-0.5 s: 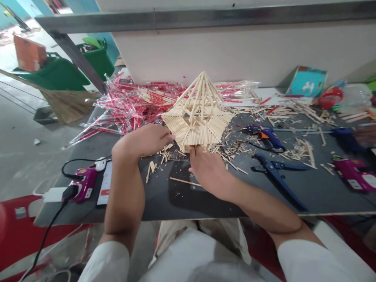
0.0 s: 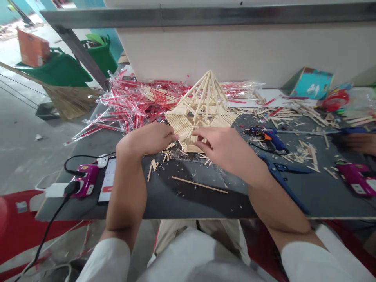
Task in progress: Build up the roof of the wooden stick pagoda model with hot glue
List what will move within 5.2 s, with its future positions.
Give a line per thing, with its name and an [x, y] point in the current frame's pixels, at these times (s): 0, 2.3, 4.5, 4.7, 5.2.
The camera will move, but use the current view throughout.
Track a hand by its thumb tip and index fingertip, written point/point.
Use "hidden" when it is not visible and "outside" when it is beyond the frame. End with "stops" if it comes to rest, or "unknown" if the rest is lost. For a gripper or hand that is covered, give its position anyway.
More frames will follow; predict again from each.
left hand: [178, 137]/[166, 144] [155, 167]/[152, 164] [191, 155]/[190, 161] [189, 168]/[185, 175] [180, 149]/[177, 149]
right hand: [195, 142]/[193, 142] [191, 138]/[188, 142] [335, 86]/[325, 95] [259, 117]/[256, 126] [223, 140]/[223, 134]

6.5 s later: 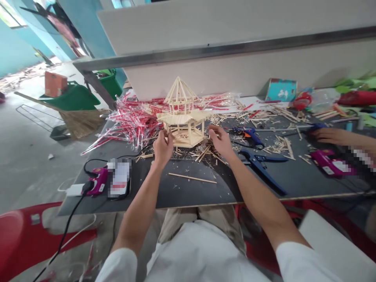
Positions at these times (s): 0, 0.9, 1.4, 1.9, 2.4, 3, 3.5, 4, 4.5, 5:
wooden stick pagoda model: [183, 115] [191, 115] [191, 115] [190, 115] [190, 116] [190, 119] [190, 120] [191, 121] [191, 120] [188, 118]
left hand: [170, 135]/[170, 134] [183, 139]/[184, 137] [184, 139]/[184, 134] [184, 140]/[184, 136] [184, 141]/[184, 138] [183, 143]/[182, 142] [183, 144]/[183, 144] [183, 145]/[182, 146] [184, 145]/[182, 146] [177, 142]/[178, 142]
right hand: [208, 132]/[206, 129] [204, 137]/[202, 135] [203, 137]/[201, 135] [203, 138]/[200, 136] [203, 138]/[200, 137] [201, 142]/[199, 143] [200, 143]/[201, 144] [209, 149]/[207, 147] [211, 149]/[209, 151] [208, 145]/[205, 143]

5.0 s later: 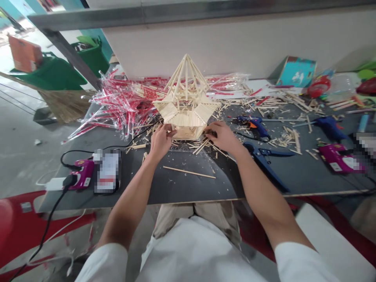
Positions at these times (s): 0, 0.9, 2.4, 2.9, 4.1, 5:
wooden stick pagoda model: [187, 102] [188, 105] [174, 97] [173, 97] [173, 97] [177, 98]
left hand: [173, 132]/[174, 132] [177, 135]/[178, 136] [170, 128]/[168, 128] [168, 127]/[167, 126] [170, 126]/[168, 126] [173, 130]/[171, 130]
right hand: [208, 135]/[205, 132] [217, 128]/[216, 129] [220, 126]/[219, 126] [223, 120]/[224, 119] [226, 114]/[229, 114] [204, 137]/[201, 136]

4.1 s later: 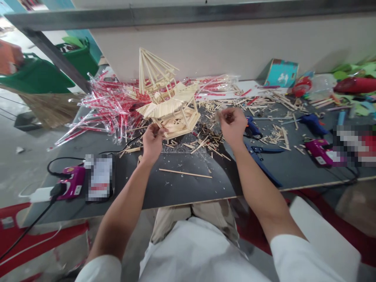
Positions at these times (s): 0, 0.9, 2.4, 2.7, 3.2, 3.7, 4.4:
wooden stick pagoda model: [166, 99] [171, 99] [182, 107] stops
short wooden stick: hidden hidden hidden hidden hidden [207, 141] [213, 129]
left hand: [164, 128]/[162, 128] [167, 132]/[165, 131] [176, 139]/[174, 137] [175, 139]/[174, 139] [181, 141]/[172, 149] [189, 152]/[184, 155] [176, 138]/[171, 143]
right hand: [219, 114]/[222, 114] [198, 138]/[196, 137] [215, 118]/[213, 120] [207, 130]/[207, 130] [203, 144]/[200, 146] [207, 145]/[204, 143] [213, 130]/[211, 128]

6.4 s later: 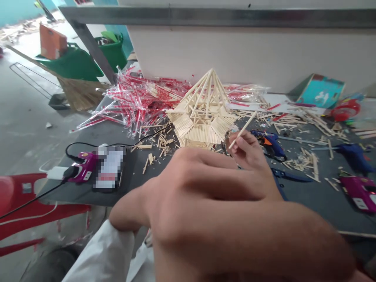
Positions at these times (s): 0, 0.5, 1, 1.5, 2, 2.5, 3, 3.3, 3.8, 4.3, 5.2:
short wooden stick: [242, 131] [233, 119] [222, 104] [218, 110] [217, 113] [216, 107] [217, 106] [217, 106] [216, 106] [216, 105] [213, 104]
right hand: [237, 141]/[235, 143] [234, 141]/[231, 143] [211, 115]/[217, 108] [217, 106]/[217, 105] [217, 108]/[213, 109] [218, 99]/[223, 100] [212, 103]/[222, 96] [208, 104]/[224, 86] [208, 105]/[221, 87] [206, 107]/[216, 88] [210, 105]/[215, 94]

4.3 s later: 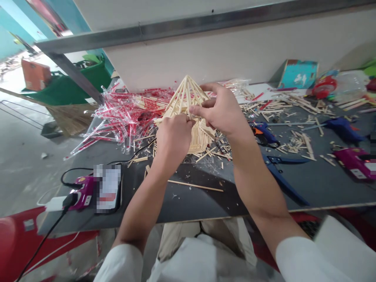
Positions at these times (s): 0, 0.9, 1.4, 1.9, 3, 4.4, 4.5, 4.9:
short wooden stick: [199, 107] [195, 107] [194, 107] [195, 108] [189, 108] [192, 107] [193, 107] [205, 96]
right hand: [189, 111]/[196, 91] [193, 109]/[195, 97] [191, 108]/[196, 97] [190, 106]/[197, 97] [188, 108]/[191, 110] [192, 110]/[194, 108] [194, 109]/[196, 108] [203, 98]/[207, 96]

